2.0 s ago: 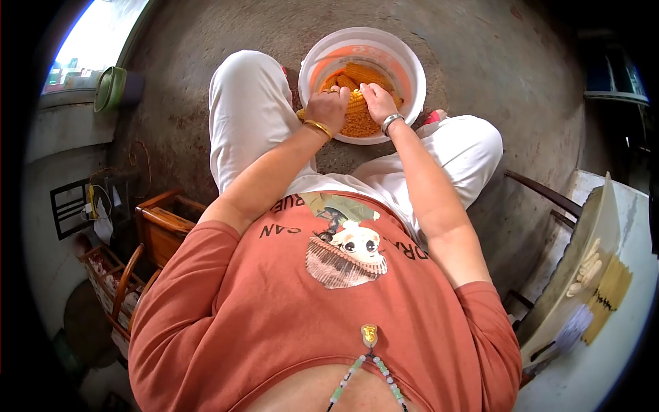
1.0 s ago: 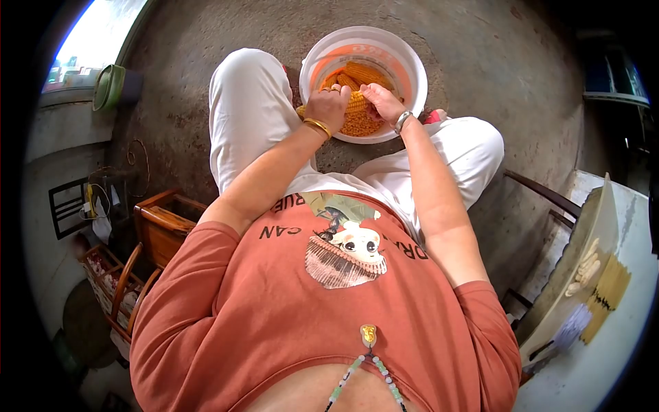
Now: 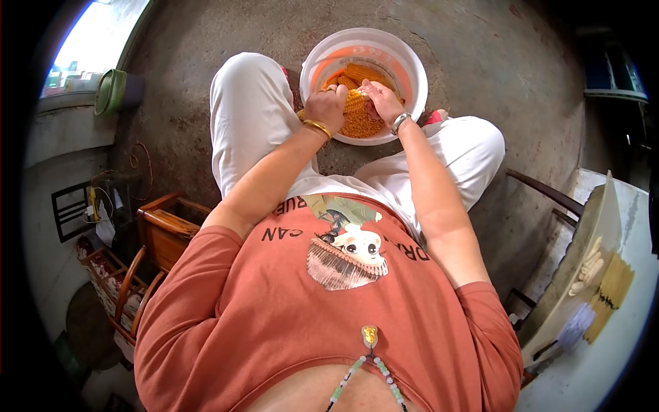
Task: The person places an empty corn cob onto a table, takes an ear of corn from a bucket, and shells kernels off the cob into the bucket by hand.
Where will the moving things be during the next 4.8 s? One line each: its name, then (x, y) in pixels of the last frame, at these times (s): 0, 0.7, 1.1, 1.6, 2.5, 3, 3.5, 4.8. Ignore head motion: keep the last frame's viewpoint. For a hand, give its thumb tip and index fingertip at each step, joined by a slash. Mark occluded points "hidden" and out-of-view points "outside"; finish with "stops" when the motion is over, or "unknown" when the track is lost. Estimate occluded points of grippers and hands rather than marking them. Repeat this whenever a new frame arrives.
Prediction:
left hand: (344, 108)/(341, 97) (346, 113)/(342, 100) (348, 114)/(340, 97) (351, 116)/(342, 100) (350, 114)/(339, 99) (360, 125)/(347, 112) (357, 125)/(350, 114) (358, 128)/(353, 120)
right hand: (362, 83)/(359, 92) (361, 88)/(364, 98) (364, 82)/(359, 92) (362, 87)/(364, 98) (357, 87)/(360, 94) (365, 84)/(361, 99) (354, 96)/(361, 101) (359, 97)/(362, 106)

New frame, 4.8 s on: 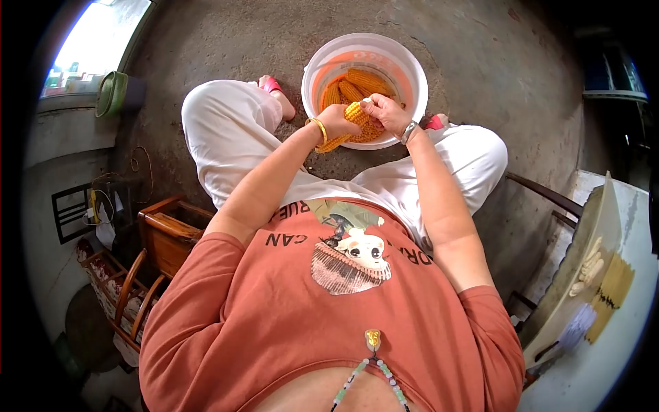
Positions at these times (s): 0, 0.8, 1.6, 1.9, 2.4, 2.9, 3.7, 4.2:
right hand: (361, 102)/(364, 110) (360, 99)/(362, 108) (361, 95)/(363, 109) (359, 103)/(362, 110) (360, 98)/(365, 113) (370, 90)/(368, 107) (365, 96)/(370, 101) (369, 92)/(371, 101)

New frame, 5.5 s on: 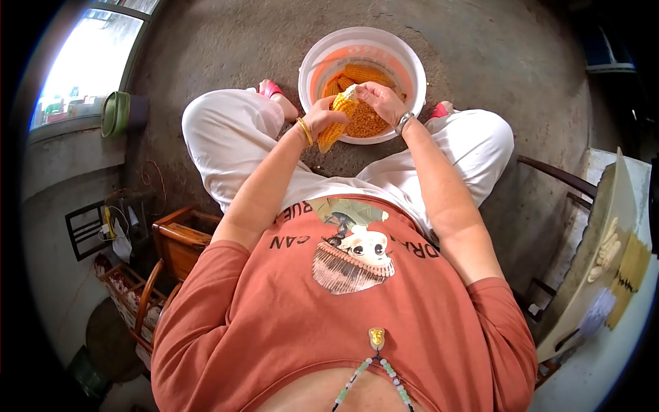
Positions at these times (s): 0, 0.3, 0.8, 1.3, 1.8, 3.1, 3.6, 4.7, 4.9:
ear of yellow corn: (339, 115) (339, 118) (345, 120) (340, 120) (341, 120) (352, 113) stops
left hand: (347, 120)/(350, 108) (352, 122)/(353, 112) (359, 125)/(354, 117) (352, 118)/(352, 113) (356, 117)/(354, 115) (362, 122)/(350, 114) stops
right hand: (355, 91)/(352, 92) (345, 101)/(348, 97) (352, 88)/(352, 97) (353, 94)/(347, 95) (351, 91)/(351, 98) (359, 85)/(371, 92) (365, 83)/(361, 89) (363, 93)/(357, 90) (363, 94)/(358, 92)

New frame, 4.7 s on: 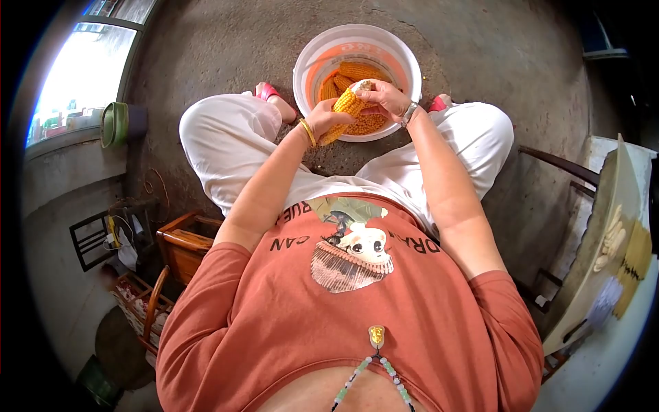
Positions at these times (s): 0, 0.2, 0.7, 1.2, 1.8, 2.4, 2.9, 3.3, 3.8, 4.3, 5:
left hand: (354, 118)/(353, 110) (355, 122)/(353, 113) (351, 120)/(352, 113) (352, 123)/(352, 116) (355, 123)/(354, 115) (356, 125)/(354, 117) (352, 124)/(352, 118) (350, 128)/(350, 123) (356, 126)/(354, 119) stops

